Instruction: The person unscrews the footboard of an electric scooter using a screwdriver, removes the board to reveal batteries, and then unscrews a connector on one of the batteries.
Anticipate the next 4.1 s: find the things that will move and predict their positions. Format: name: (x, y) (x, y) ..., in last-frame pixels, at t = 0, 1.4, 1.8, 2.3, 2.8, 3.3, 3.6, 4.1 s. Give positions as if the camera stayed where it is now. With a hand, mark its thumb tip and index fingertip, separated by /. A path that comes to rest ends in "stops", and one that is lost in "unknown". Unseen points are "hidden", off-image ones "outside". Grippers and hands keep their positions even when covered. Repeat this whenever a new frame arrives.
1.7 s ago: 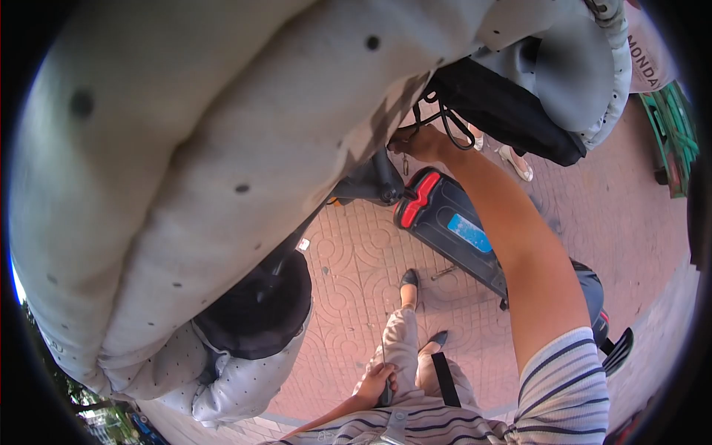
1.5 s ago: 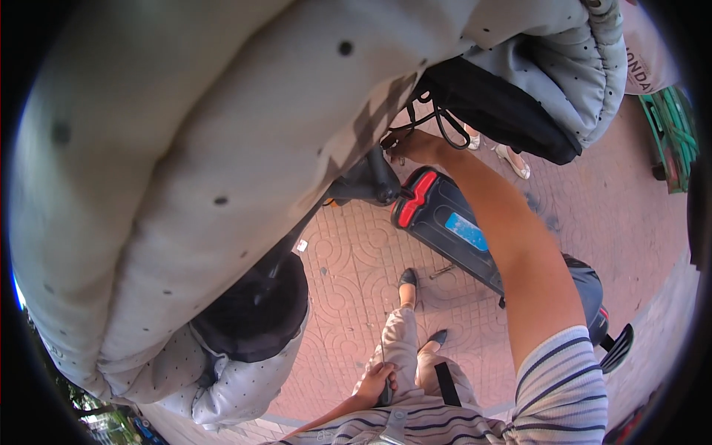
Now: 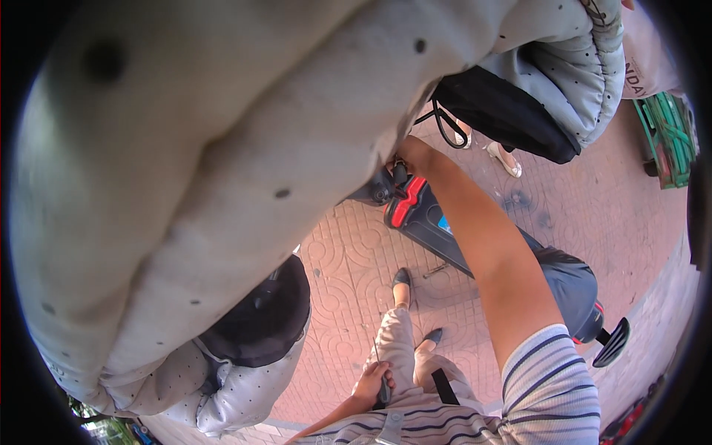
right hand: (378, 136)/(378, 147) (409, 182)/(397, 180) (408, 179)/(398, 172) (400, 187)/(400, 165) (403, 185)/(398, 169) (414, 178)/(402, 178) (414, 182)/(406, 179) (414, 183)/(408, 178)

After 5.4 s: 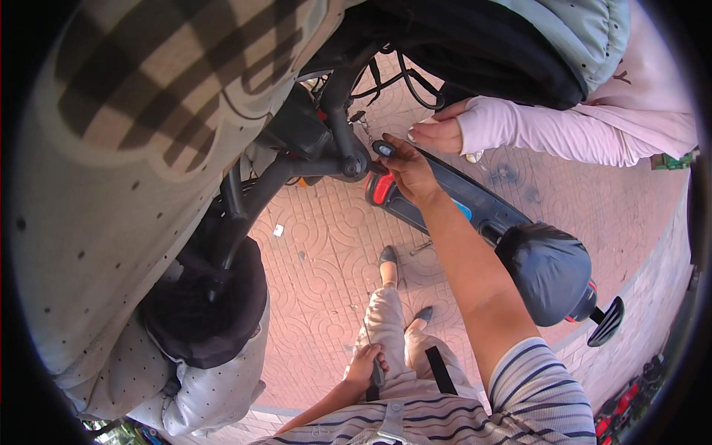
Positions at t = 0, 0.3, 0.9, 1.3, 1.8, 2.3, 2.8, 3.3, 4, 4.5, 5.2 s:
screwdriver with dark green handle: (375, 366) (375, 366) (375, 366) (375, 366) (375, 365) (376, 363) (390, 349) (410, 340) (385, 338) (533, 265) (525, 227)
keys with black remote fob: (383, 148) (376, 150) (378, 153) (378, 153) (380, 151) (377, 146) (373, 140) (369, 135) (369, 135) hidden hidden
right hand: (384, 158)/(380, 138) (381, 154)/(380, 139) (383, 155)/(375, 150) (382, 156)/(374, 151) (386, 156)/(378, 151) (393, 191)/(384, 189) (388, 358)/(386, 347) (402, 358)/(405, 343) (385, 350)/(392, 342) (532, 287)/(539, 269) (528, 234)/(529, 228)

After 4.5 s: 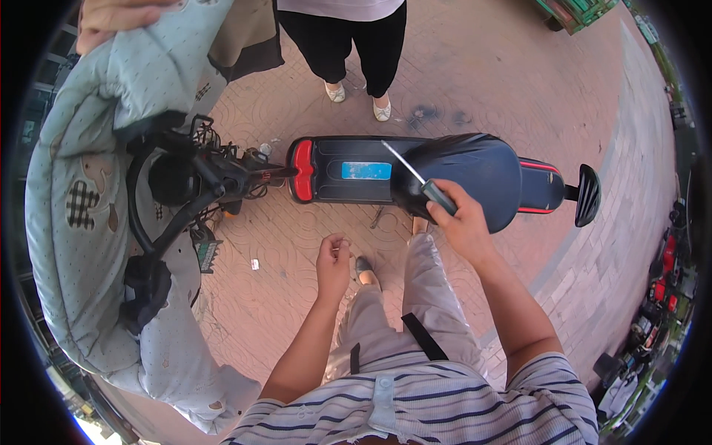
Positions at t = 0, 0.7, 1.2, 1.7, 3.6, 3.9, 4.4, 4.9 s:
screwdriver with dark green handle: (425, 184) (446, 152) (439, 154) hidden hidden hidden hidden hidden
left hand: (344, 242)/(342, 235) (387, 165)/(392, 172) (386, 165)/(393, 171) (385, 166)/(393, 170) (392, 168)/(395, 170) (394, 162)/(395, 167) stops
right hand: (434, 204)/(436, 184) (451, 156)/(451, 150) (446, 156)/(445, 153) unknown

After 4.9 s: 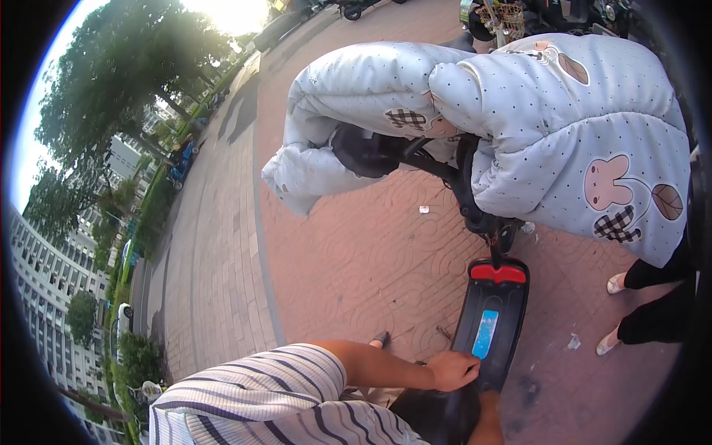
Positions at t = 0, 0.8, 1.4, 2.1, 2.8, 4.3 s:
right hand: (479, 397)/(483, 397) (481, 396)/(482, 398) (475, 411)/(475, 411) (478, 409)/(479, 410) (484, 408)/(487, 406) (486, 403)/(486, 405)

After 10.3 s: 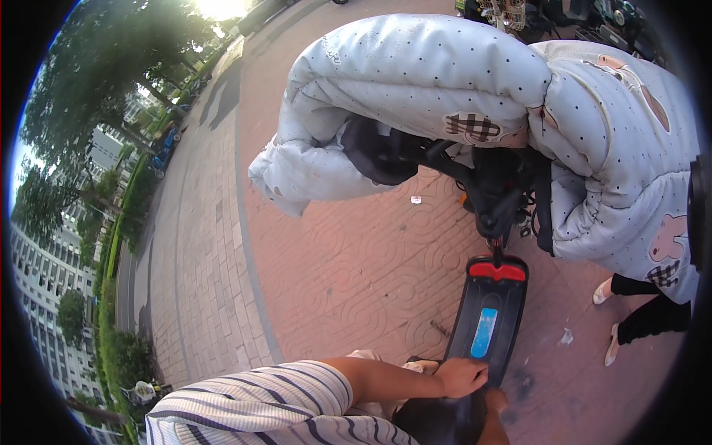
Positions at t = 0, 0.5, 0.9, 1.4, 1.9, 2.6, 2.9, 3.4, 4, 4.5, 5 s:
screwdriver with dark green handle: hidden hidden hidden (489, 391) (494, 396) (483, 408) (495, 397) stops
left hand: (486, 372)/(482, 370) (488, 364)/(482, 370) (482, 365)/(477, 370) (483, 364)/(479, 370) (426, 343)/(421, 347) (318, 313)/(314, 308) (301, 330)/(293, 329) (332, 397)/(340, 401) (318, 385)/(306, 384) (335, 372)/(319, 376) (346, 361)/(333, 367)
right hand: (490, 391)/(493, 393) (492, 394)/(497, 388) (490, 392)/(496, 393) (493, 396)/(497, 394) (492, 399)/(493, 399) (476, 407)/(476, 409) (488, 403)/(491, 401) (489, 404)/(495, 400) (494, 401)/(495, 403) stops

